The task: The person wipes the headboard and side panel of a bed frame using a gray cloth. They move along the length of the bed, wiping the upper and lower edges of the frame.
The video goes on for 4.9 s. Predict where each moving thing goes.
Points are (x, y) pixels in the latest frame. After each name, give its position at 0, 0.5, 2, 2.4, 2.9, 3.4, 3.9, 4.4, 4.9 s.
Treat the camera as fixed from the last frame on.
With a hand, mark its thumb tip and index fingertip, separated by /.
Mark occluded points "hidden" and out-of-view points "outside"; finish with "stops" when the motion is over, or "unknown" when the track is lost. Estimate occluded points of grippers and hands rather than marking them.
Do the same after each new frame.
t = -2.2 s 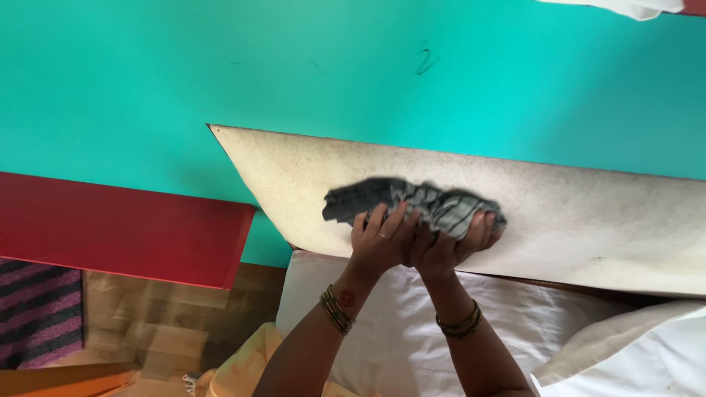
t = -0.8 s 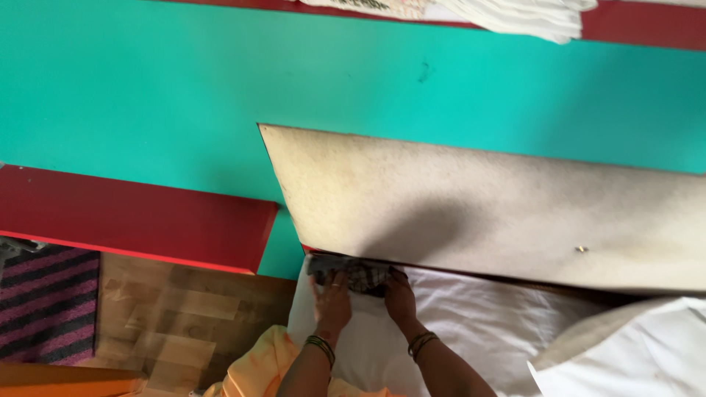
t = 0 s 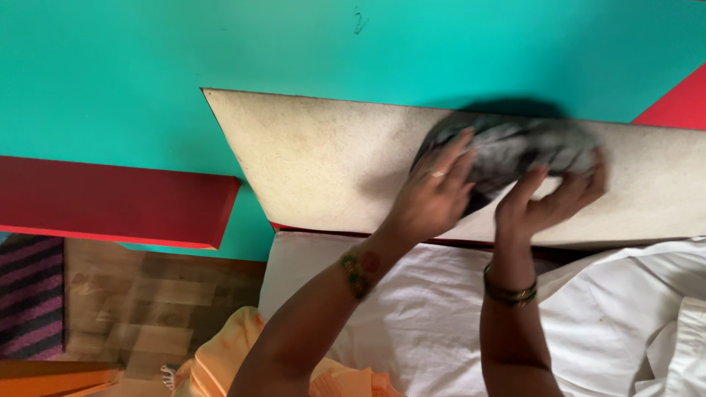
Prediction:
gray checked cloth: (510, 149) (519, 120) (427, 210) (516, 155) (505, 169) (465, 213) (430, 225) (397, 236) (383, 241)
left hand: (470, 187)/(468, 146) (485, 164)/(489, 126) (394, 225)/(402, 218) (473, 175)/(488, 165) (462, 194)/(478, 181) (420, 229)/(439, 221) (395, 241)/(409, 229) (371, 253)/(380, 242) (348, 249)/(350, 235)
right hand: (543, 168)/(569, 153) (517, 118)/(550, 119) (430, 222)/(448, 210) (531, 157)/(562, 158) (511, 177)/(553, 173) (464, 214)/(492, 210) (440, 228)/(463, 224) (408, 239)/(413, 231) (401, 243)/(404, 238)

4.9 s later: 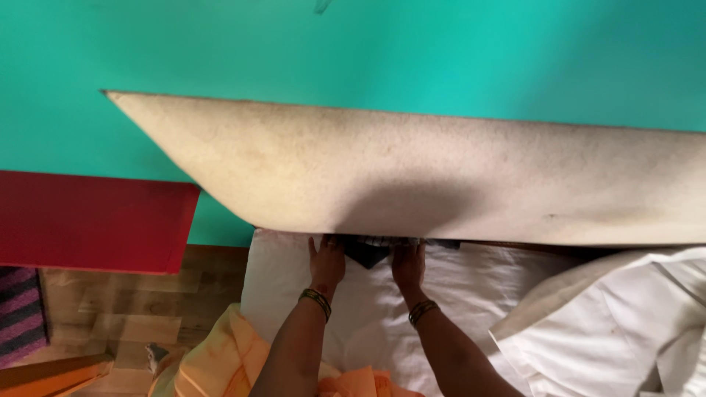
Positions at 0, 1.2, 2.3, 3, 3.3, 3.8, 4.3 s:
gray checked cloth: (377, 246) (367, 178) (325, 244) (314, 279) (303, 252) (274, 145) (304, 126)
left hand: (337, 256)/(340, 238) (332, 196)/(316, 163) (308, 275)/(303, 256) (309, 297)/(286, 273) (283, 281)/(269, 257) (182, 194)/(147, 155) (274, 144)/(264, 105)
right hand: (398, 248)/(401, 241) (370, 190)/(400, 182) (335, 250)/(340, 234) (330, 306)/(342, 297) (315, 282)/(330, 257) (339, 192)/(378, 163) (309, 152)/(317, 119)

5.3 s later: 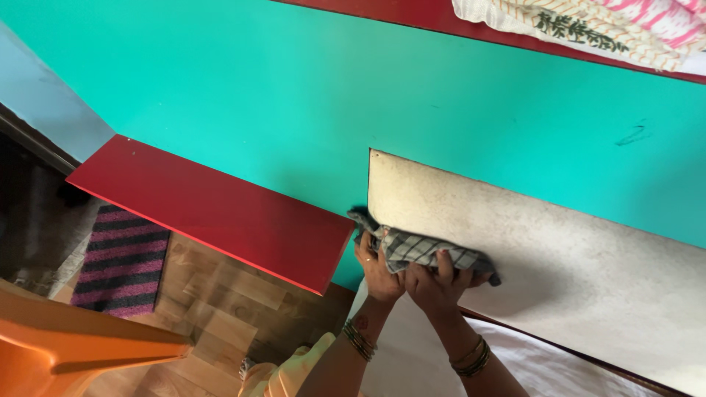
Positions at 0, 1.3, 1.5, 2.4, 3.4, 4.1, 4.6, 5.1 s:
gray checked cloth: (421, 249) (415, 315) (440, 297) (563, 215) (489, 255) (446, 279) (427, 290) (417, 304)
left hand: (408, 259)/(385, 230) (389, 324)/(389, 314) (408, 294)/(409, 276) (571, 244)/(581, 204) (486, 266)/(495, 253) (442, 282)/(447, 279) (416, 301)/(429, 291) (394, 325)/(407, 301)
right hand: (415, 263)/(414, 267) (436, 320)/(441, 318) (471, 312)/(470, 312) (588, 237)/(594, 236) (493, 259)/(532, 262) (447, 282)/(480, 285) (429, 304)/(440, 300) (425, 326)/(431, 324)

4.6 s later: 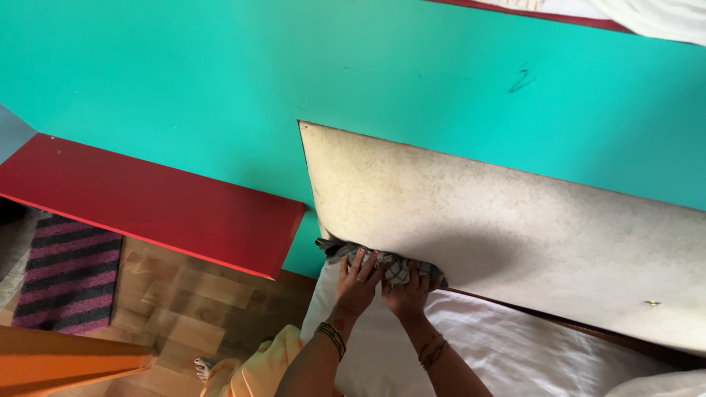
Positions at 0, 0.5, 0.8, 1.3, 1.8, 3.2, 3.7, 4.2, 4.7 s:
gray checked cloth: (383, 264) (375, 278) (374, 286) (394, 284) (445, 198) (341, 157) (370, 181) (474, 200) (523, 231)
left hand: (373, 274)/(384, 264) (355, 300)/(365, 275) (352, 329)/(353, 301) (362, 280)/(363, 273) (373, 196)/(372, 172) (343, 215)/(325, 199) (377, 242)/(364, 220) (441, 253)/(428, 217) (477, 247)/(500, 226)
right hand: (385, 276)/(395, 271) (383, 297)/(388, 294) (386, 312)/(391, 294) (415, 286)/(407, 260) (555, 220)/(567, 192) (303, 173)/(299, 154) (343, 195)/(329, 186) (442, 205)/(442, 190) (496, 223)/(539, 216)

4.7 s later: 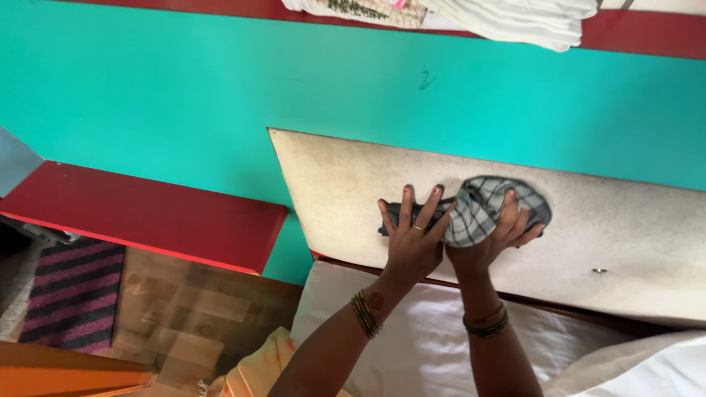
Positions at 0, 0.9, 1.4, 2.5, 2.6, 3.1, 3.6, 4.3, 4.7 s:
gray checked cloth: (474, 211) (403, 268) (377, 288) (366, 298) (360, 288) (370, 326) (376, 318) (375, 296) (402, 268)
left hand: (439, 228)/(455, 208) (382, 278)/(390, 257) (351, 310)/(351, 281) (356, 276)/(354, 258) (353, 281)/(341, 257) (360, 282)/(344, 271) (343, 281)/(345, 270) (336, 287)/(337, 277) (338, 254)/(336, 249)
right hand: (453, 206)/(485, 197) (394, 269)/(405, 259) (380, 297)/(384, 279) (382, 285)/(382, 279) (387, 277)/(385, 274) (379, 275)/(368, 278) (412, 258)/(398, 260) (435, 253)/(433, 267) (474, 244)/(462, 252)

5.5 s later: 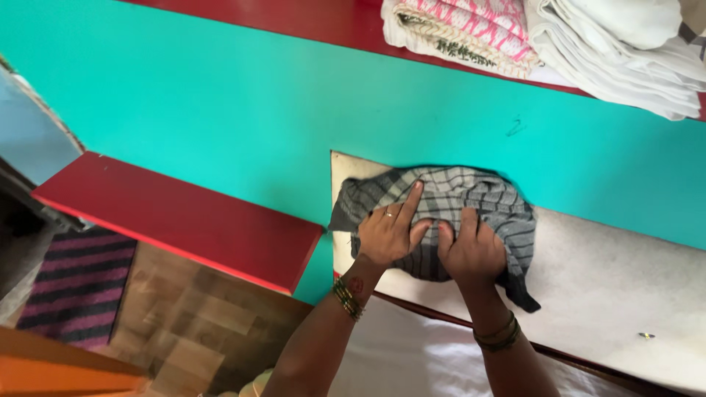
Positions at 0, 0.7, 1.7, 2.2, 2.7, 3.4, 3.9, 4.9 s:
gray checked cloth: (441, 218) (418, 211) (383, 257) (406, 277) (475, 238) (468, 236) (462, 231) (406, 259)
left hand: (431, 218)/(418, 182) (401, 213)/(395, 187) (356, 261)/(340, 239) (380, 287)/(366, 252) (463, 222)/(461, 180) (470, 222)/(452, 199) (465, 223)/(454, 187) (403, 271)/(404, 247)
right hand: (442, 220)/(468, 206) (410, 216)/(420, 204) (360, 270)/(356, 245) (424, 281)/(433, 268) (491, 223)/(518, 207) (486, 228)/(510, 221) (485, 226)/(503, 212) (408, 269)/(419, 274)

